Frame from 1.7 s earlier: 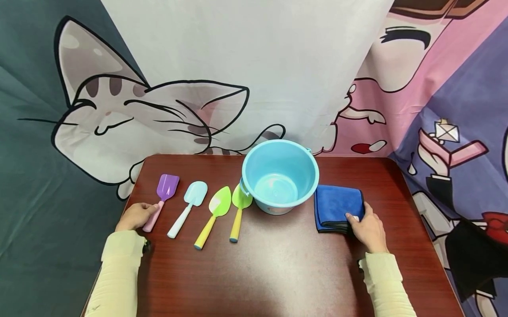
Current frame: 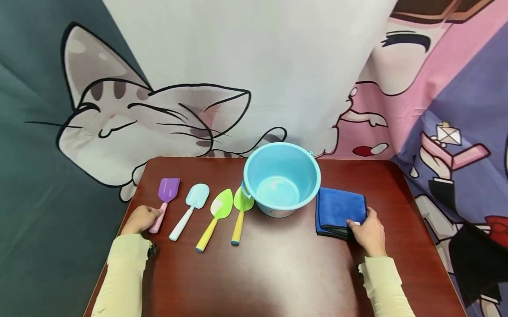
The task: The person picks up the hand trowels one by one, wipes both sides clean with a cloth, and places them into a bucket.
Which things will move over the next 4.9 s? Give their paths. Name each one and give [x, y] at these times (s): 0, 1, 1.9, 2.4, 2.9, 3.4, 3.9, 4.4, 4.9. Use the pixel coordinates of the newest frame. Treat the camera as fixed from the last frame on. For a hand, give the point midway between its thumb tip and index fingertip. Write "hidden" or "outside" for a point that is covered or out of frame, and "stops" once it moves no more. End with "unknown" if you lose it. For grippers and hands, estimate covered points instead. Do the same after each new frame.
purple trowel with pink handle: [165, 203] [162, 200] [178, 200] [189, 206] [203, 212] [214, 221] [224, 229] [238, 241] [249, 251]
blue cloth with black trim: [341, 211] [341, 212] [341, 210] [344, 211] [348, 214] [347, 219] [340, 230] [316, 242] [297, 253]
left hand: [156, 212] [154, 210] [169, 211] [180, 215] [193, 222] [203, 231] [212, 241] [224, 253] [235, 262]
right hand: [360, 215] [359, 210] [360, 207] [364, 208] [366, 211] [366, 219] [356, 229] [332, 239] [312, 247]

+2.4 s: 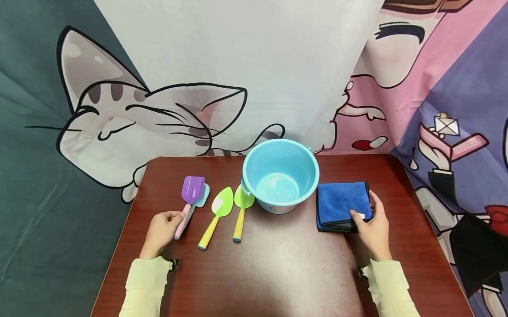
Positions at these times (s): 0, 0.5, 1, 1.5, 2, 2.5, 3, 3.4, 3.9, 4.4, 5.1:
purple trowel with pink handle: [188, 204] [201, 210] [213, 218] [222, 226] [237, 238] [248, 248] [253, 252] stops
blue cloth with black trim: [344, 206] [347, 208] [346, 213] [339, 224] [316, 237] [296, 248] [289, 248] [288, 248] [285, 250] [285, 249] [301, 241]
left hand: [181, 214] [193, 221] [204, 229] [212, 239] [225, 250] [236, 259] [242, 262] [244, 264] stops
right hand: [363, 202] [365, 206] [365, 213] [355, 223] [332, 234] [312, 242] [302, 240] [290, 248] [280, 260] [283, 254] [300, 244]

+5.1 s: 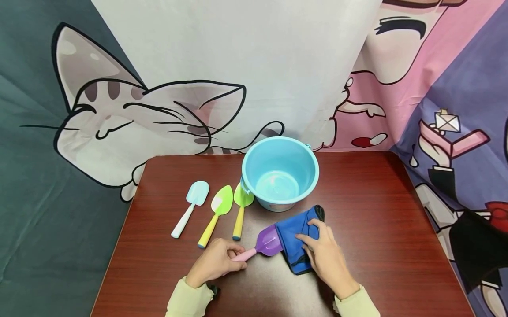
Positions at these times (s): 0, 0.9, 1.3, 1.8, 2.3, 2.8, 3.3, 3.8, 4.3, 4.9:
purple trowel with pink handle: [256, 249] [256, 251] [250, 255] [250, 255] [250, 255] [252, 254] [258, 248] [253, 246] [248, 243] [252, 246]
blue cloth with black trim: [301, 240] [285, 243] [275, 247] [273, 246] [273, 246] [276, 245] [288, 238] [304, 230] stops
left hand: [245, 265] [249, 262] [250, 263] [250, 264] [249, 263] [248, 262] [246, 261] [242, 261] [240, 256] [241, 256]
right hand: [300, 242] [286, 253] [276, 256] [275, 255] [275, 259] [280, 254] [292, 248] [309, 241] [312, 243] [309, 245]

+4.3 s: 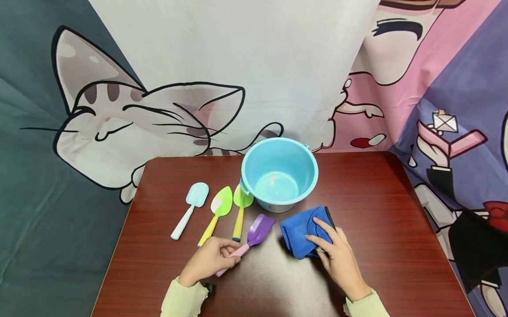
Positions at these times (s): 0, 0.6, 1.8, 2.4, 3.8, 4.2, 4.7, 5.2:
purple trowel with pink handle: [248, 244] [252, 247] [244, 252] [240, 254] [255, 249] [252, 247] [249, 251] [247, 253]
blue cloth with black trim: [307, 232] [304, 233] [275, 244] [270, 245] [294, 240] [302, 234] [282, 242] [278, 244]
right hand: [312, 243] [308, 246] [281, 258] [277, 258] [297, 245] [310, 244] [290, 251] [285, 253]

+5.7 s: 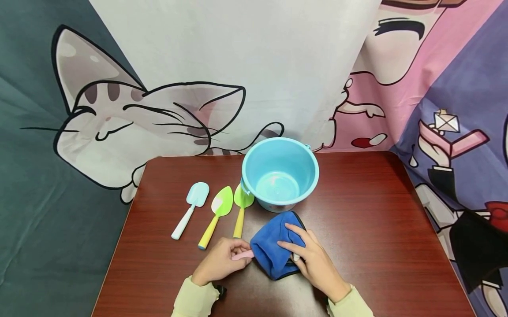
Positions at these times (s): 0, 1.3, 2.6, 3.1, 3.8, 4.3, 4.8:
purple trowel with pink handle: [250, 254] [253, 249] [239, 192] [255, 181] [259, 183] [262, 188] [259, 187]
blue cloth with black trim: [279, 245] [299, 239] [323, 228] stops
left hand: [251, 258] [243, 258] [228, 200] [249, 184] [256, 183] [259, 181] [251, 177]
right hand: [286, 250] [305, 242] [328, 231] stops

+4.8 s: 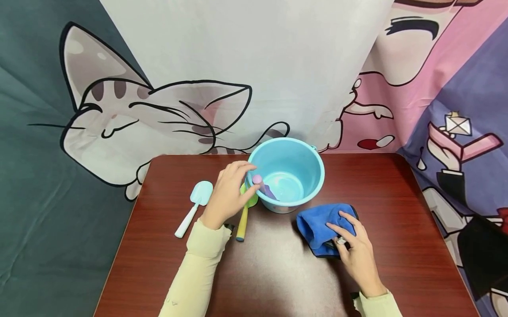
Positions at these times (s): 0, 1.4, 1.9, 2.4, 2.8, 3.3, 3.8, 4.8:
light blue trowel: [195, 206] [195, 206] [198, 204] [198, 204] [198, 205] [201, 209] [211, 215] [265, 244]
blue cloth with black trim: [327, 230] [329, 229] [331, 229] [331, 229] [332, 230] [331, 230] [327, 232] [293, 244]
left hand: [256, 178] [180, 217] [184, 220] [187, 221] [188, 218] [188, 218] [193, 226] [241, 256]
right hand: [332, 232] [335, 232] [336, 232] [337, 232] [337, 232] [336, 233] [332, 236] [303, 254]

